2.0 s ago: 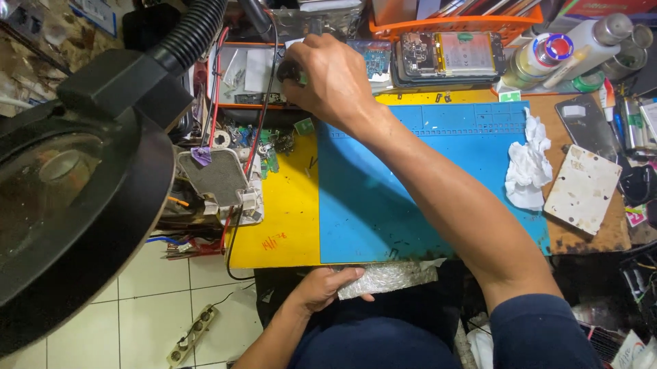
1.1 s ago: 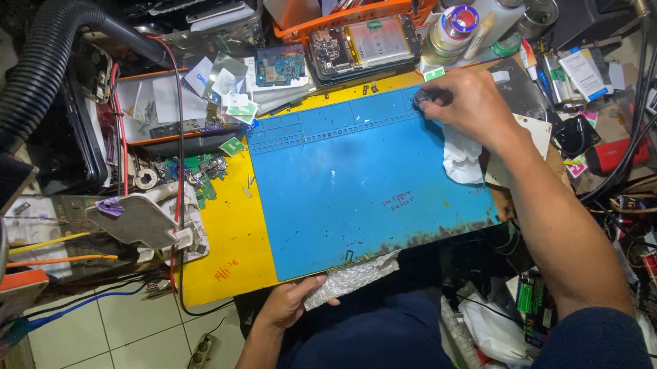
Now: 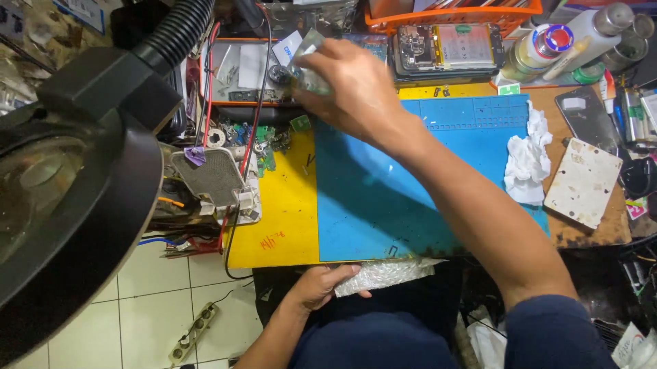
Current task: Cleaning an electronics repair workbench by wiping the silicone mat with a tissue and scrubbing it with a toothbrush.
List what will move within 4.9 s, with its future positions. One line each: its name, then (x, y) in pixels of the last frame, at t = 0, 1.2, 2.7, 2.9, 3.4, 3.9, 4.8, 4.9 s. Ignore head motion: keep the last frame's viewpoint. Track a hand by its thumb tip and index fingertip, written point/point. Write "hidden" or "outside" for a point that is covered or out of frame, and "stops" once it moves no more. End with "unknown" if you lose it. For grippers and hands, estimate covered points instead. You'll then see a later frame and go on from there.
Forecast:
bubble wrap sheet: (386, 276) (375, 282) (386, 281) (386, 280) (380, 279) (374, 278) (365, 278) (367, 276)
crumpled white tissue: (528, 159) (375, 251) (505, 100) (443, 109) (398, 101) (338, 113) (311, 146) (316, 144)
green square sticker: (300, 123) (300, 123) (300, 123) (300, 123) (300, 123) (300, 123) (304, 152) (302, 152)
left hand: (358, 269)/(363, 268) (371, 280)/(376, 267) (365, 281)/(348, 290) (363, 281)/(347, 289) (357, 276)/(363, 275) (350, 274)/(361, 278) (343, 274)/(355, 275) (341, 281)/(347, 260)
right hand: (296, 93)/(299, 63) (404, 256)/(384, 254) (490, 118)/(502, 106) (440, 133)/(433, 125) (417, 112)/(402, 102) (356, 124)/(346, 115) (318, 158)/(312, 144) (310, 154)/(307, 145)

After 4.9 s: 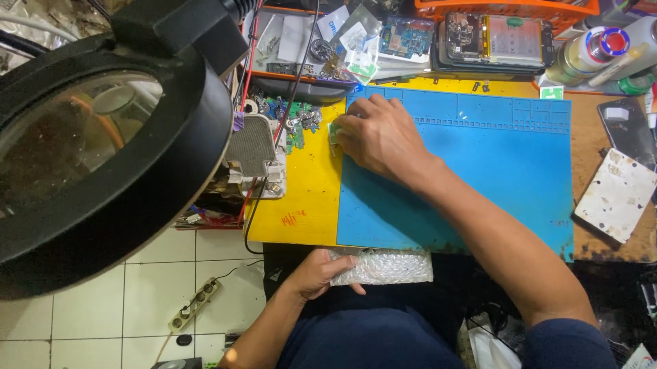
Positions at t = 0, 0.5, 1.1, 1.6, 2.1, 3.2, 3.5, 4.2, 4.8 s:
bubble wrap sheet: (380, 268) (381, 268) (381, 268) (381, 268) (383, 269) (380, 266) (379, 263) (366, 270) (392, 270)
crumpled white tissue: (368, 117) (401, 106) (401, 106) (401, 106) (401, 106) (398, 121) (360, 118) (365, 220) (397, 217)
green square sticker: (334, 133) (335, 133) (338, 54) stops
left hand: (353, 268)/(361, 249) (354, 267)/(361, 246) (359, 260)/(373, 247) (356, 264)/(366, 249) (356, 268)/(362, 245) (356, 263)/(366, 240) (349, 266)/(355, 248) (356, 264)/(364, 243) (369, 266)/(377, 251)
right hand: (343, 136)/(341, 126) (346, 138)/(341, 123) (339, 136)/(330, 120) (326, 136)/(329, 135) (336, 75)/(334, 74) (400, 130)/(401, 96) (370, 135)/(367, 134) (376, 240)/(360, 237) (407, 226)/(393, 227)

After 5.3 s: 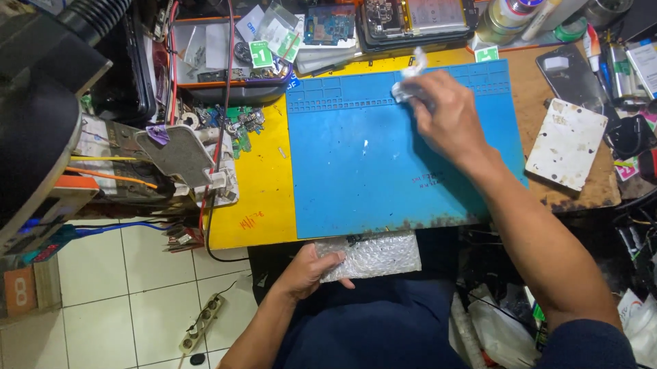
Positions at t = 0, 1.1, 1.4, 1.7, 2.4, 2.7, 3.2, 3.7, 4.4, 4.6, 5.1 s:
bubble wrap sheet: (368, 255) (362, 255) (357, 253) (346, 251) (357, 253) (359, 253) (360, 252) (362, 252) (372, 251) stops
crumpled white tissue: (409, 80) (358, 163) (391, 159) (402, 165) stops
pink toothbrush: hidden hidden hidden hidden hidden hidden hidden hidden (477, 122) (506, 102) (463, 104)
left hand: (344, 256)/(351, 242) (336, 250)/(337, 251) (332, 248)/(334, 242) (309, 258)/(320, 248) (329, 245)/(333, 256) (331, 245)/(337, 256) (332, 246)/(339, 254) (334, 248)/(340, 255) (343, 248)/(349, 263) stops
right hand: (413, 101)/(404, 88) (365, 187)/(360, 174) (398, 194)/(393, 164) outside outside outside outside outside (479, 132)/(482, 113) (505, 110)/(510, 90) (472, 115)/(467, 96)

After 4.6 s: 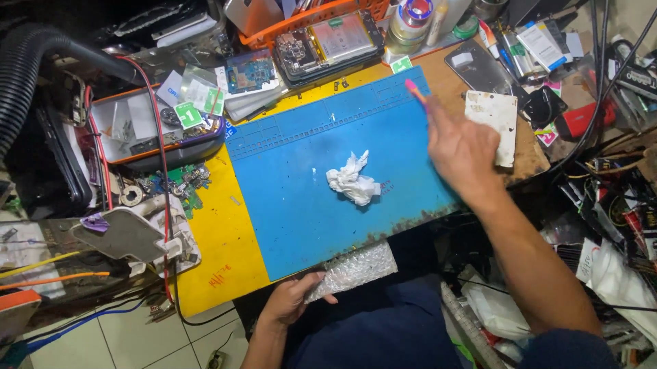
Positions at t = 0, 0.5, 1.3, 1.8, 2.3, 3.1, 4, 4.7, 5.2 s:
bubble wrap sheet: (351, 270) (348, 270) (344, 272) (341, 273) (325, 280) (323, 281) (324, 280) stops
pink toothbrush: (427, 106) (393, 114) (351, 133) (332, 139) (292, 144) (263, 123) (301, 122) (303, 132) (317, 124)
left hand: (324, 275)/(333, 290) (321, 273)/(332, 286) (315, 272)/(330, 283) (311, 273)/(325, 283) (297, 283)/(310, 294) (294, 284)/(308, 284) (294, 280)/(308, 290) (296, 285)/(307, 277) (300, 283)/(312, 292)
right hand: (428, 113)/(428, 94) (403, 123)/(394, 106) (366, 137)/(341, 127) (351, 139)/(321, 136) (299, 145)/(278, 140) (276, 126)/(248, 119) (311, 129)/(292, 119) (315, 133)/(289, 127) (329, 126)/(307, 118)

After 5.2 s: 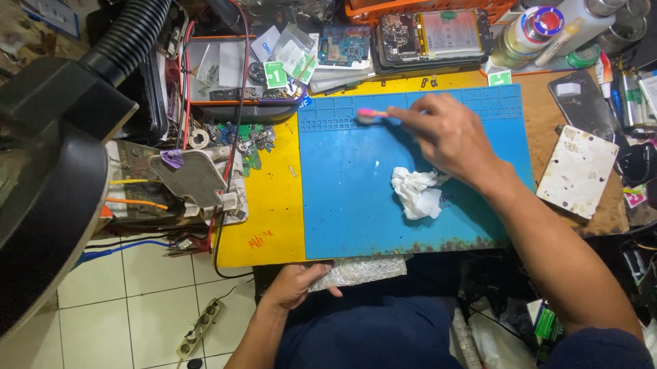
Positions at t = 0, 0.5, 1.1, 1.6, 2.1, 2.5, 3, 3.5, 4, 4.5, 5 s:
bubble wrap sheet: (357, 273) (356, 272) (354, 271) (354, 270) (356, 271) (357, 272) (355, 272) (358, 269) (367, 270) stops
pink toothbrush: (398, 117) (380, 122) (370, 110) (375, 134) (404, 114) (376, 133) (351, 104) (339, 130) (480, 138) (452, 120) (435, 153)
left hand: (329, 267)/(338, 280) (329, 268)/(338, 280) (324, 265)/(334, 280) (324, 265)/(336, 277) (326, 265)/(336, 279) (326, 264)/(336, 280) (326, 268)/(336, 282) (328, 264)/(337, 275) (337, 263)/(346, 279) (348, 265)/(354, 283) (346, 265)/(350, 287)
right hand: (410, 123)/(391, 109) (389, 128)/(369, 113) (377, 117)/(356, 99) (391, 142)/(365, 125) (412, 117)/(398, 105) (385, 139)/(365, 126) (358, 114)/(340, 99) (346, 130)/(324, 124) (488, 149)/(480, 126) (451, 122)/(441, 106) (443, 166)/(426, 143)

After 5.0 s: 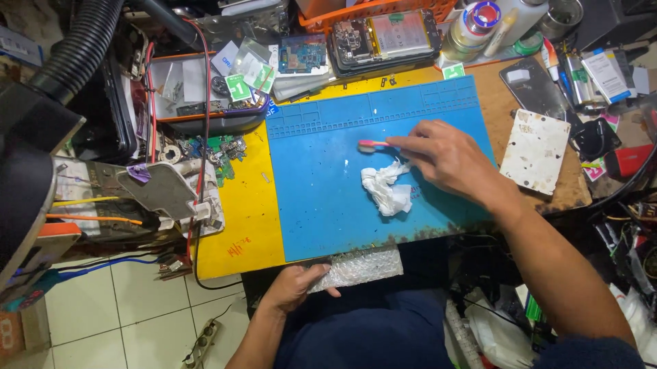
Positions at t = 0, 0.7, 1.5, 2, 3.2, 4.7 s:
bubble wrap sheet: (354, 268) (357, 268) (350, 269) (334, 272) (337, 275) (319, 287)
crumpled white tissue: (387, 188) (387, 188) (329, 123) (286, 154) (372, 171) (299, 273)
pink toothbrush: (400, 147) (462, 112) stops
left hand: (328, 265)/(334, 287) (330, 266)/(338, 283) (320, 276)/(325, 261) (311, 276)/(317, 256) (312, 282)/(319, 263) (309, 286)/(316, 265)
right hand: (408, 158)/(388, 138) (379, 205)/(379, 154) (341, 131)/(328, 128) (303, 159)/(291, 164) (374, 188)/(369, 173) (322, 272)/(300, 277)

